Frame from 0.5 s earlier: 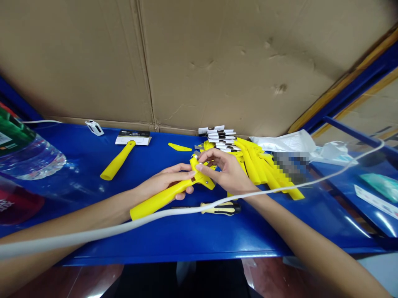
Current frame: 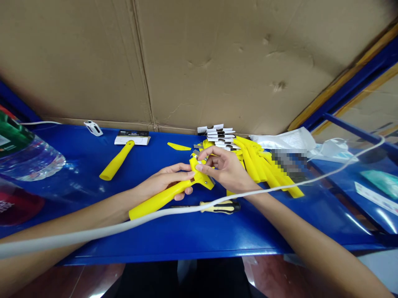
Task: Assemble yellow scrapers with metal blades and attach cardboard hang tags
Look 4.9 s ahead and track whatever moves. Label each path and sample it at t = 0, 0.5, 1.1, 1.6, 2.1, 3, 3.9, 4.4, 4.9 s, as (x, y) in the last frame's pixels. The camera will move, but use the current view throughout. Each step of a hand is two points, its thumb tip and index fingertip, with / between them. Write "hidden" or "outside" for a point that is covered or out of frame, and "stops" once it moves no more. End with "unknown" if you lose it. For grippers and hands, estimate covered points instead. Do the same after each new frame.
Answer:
yellow scraper with metal blade: (173, 191) (167, 176) (167, 175) (168, 175) (168, 175) (169, 179) stops
yellow and black screwdriver: (216, 208) (216, 208) (215, 151) (222, 134) (216, 143) (220, 145) (212, 135) (219, 141) (216, 140)
left hand: (198, 173)/(193, 171) (184, 158)/(180, 154) (181, 156)/(179, 153) (181, 157)/(178, 153) (181, 157)/(178, 153) (185, 160)/(184, 157) stops
right hand: (194, 169)/(201, 161) (206, 180)/(216, 172) (219, 165)/(215, 161) (223, 137)/(232, 129) (218, 146)/(226, 139) (222, 149)/(233, 134) (202, 134)/(228, 102) (210, 142)/(236, 109) (207, 145)/(234, 105)

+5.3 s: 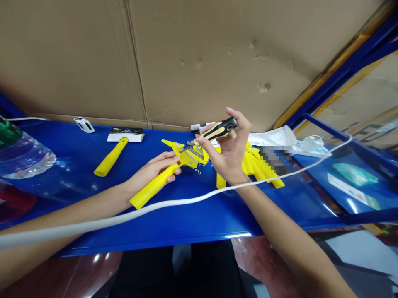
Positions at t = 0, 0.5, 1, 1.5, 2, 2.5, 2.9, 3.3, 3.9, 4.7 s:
right hand: (201, 143)/(232, 102) (202, 141)/(241, 98) (200, 143)/(225, 102) (194, 149)/(228, 101) (197, 142)/(226, 99) (199, 142)/(224, 101) (196, 145)/(226, 99) (194, 149)/(228, 101) (200, 143)/(221, 105) (192, 144)/(223, 104)

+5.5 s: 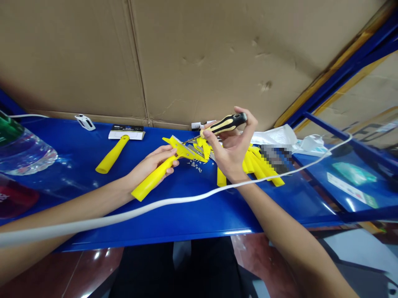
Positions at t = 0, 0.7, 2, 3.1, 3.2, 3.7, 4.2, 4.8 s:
yellow scraper with metal blade: (165, 167) (163, 162) (159, 161) (158, 161) (158, 161) (158, 160) (157, 156) (158, 156)
yellow and black screwdriver: (215, 129) (212, 131) (208, 132) (207, 136) stops
left hand: (178, 151)/(176, 147) (175, 148)/(172, 143) (174, 147)/(169, 141) (173, 146)/(168, 141) (173, 146)/(167, 141) (172, 145)/(164, 140) stops
right hand: (209, 136)/(233, 106) (202, 139)/(225, 111) (204, 138)/(227, 107) (199, 139)/(220, 117) (200, 139)/(221, 118) (203, 138)/(215, 121) (202, 136)/(217, 116) (202, 136)/(215, 119)

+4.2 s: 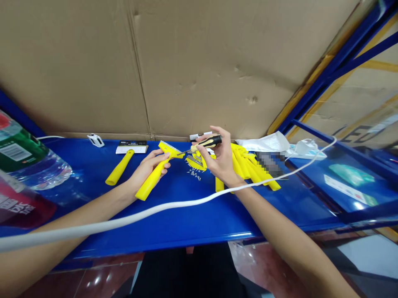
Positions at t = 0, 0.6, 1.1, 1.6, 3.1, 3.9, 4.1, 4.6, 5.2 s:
right hand: (198, 148)/(210, 130) (198, 147)/(208, 132) (199, 146)/(213, 131) (197, 146)/(209, 134) (196, 146)/(208, 135) (196, 144)/(209, 142) (196, 144)/(212, 145) (196, 146)/(204, 141) (195, 145)/(205, 148)

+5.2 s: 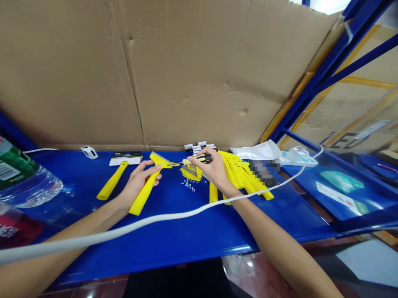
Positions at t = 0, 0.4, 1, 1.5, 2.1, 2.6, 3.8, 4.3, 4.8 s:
yellow scraper with metal blade: (152, 179) (152, 179) (151, 174) (139, 161) (151, 173) (152, 176) (149, 172) (146, 143) (180, 90)
yellow and black screwdriver: (192, 161) (192, 158) (189, 161) (181, 167) (174, 197) stops
black and white cardboard hang tag: hidden hidden hidden hidden hidden hidden (184, 128) (191, 130) (189, 135)
left hand: (165, 165)/(155, 163) (165, 165)/(155, 163) (162, 162)/(150, 160) (148, 147)/(139, 145) (160, 156)/(153, 158) (160, 159)/(155, 162) (159, 156)/(153, 161) (153, 127)/(146, 127) (185, 70)/(167, 73)
right hand: (188, 157)/(198, 159) (187, 157)/(197, 159) (185, 163)/(186, 163) (182, 172)/(175, 165) (169, 185)/(172, 183) (200, 144)/(208, 148) (192, 132)/(195, 132) (201, 123)/(201, 125) (198, 137)/(192, 134)

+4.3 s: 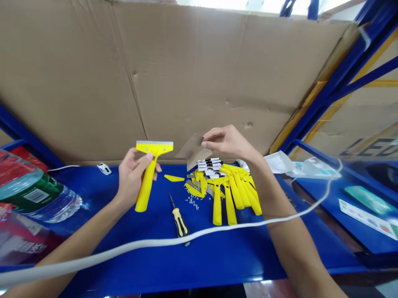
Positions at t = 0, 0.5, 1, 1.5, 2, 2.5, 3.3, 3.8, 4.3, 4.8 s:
yellow scraper with metal blade: (150, 168) (178, 121) (183, 130) (189, 141) (193, 140) (191, 154) (199, 149) (200, 138) (198, 146) (197, 132)
black and white cardboard hang tag: (193, 151) (191, 155) (189, 135) (192, 136) (194, 130) (190, 135) (192, 129) (195, 131) (189, 127) (190, 129)
left hand: (155, 154)/(150, 151) (181, 106)/(166, 106) (184, 121)/(175, 123) (191, 133)/(185, 134) (199, 153)/(194, 113) (191, 136)/(190, 134) (189, 121)/(193, 114) (201, 142)/(201, 131) (189, 128)/(182, 113) (200, 135)/(198, 127)
right hand: (202, 145)/(203, 145) (199, 158)/(195, 153) (197, 138)/(196, 136) (198, 133)/(200, 133) (203, 128)/(206, 128) (205, 127)/(210, 130) (194, 138)/(193, 140) (191, 143)/(195, 136) (189, 147)/(190, 145) (192, 137)/(210, 102)

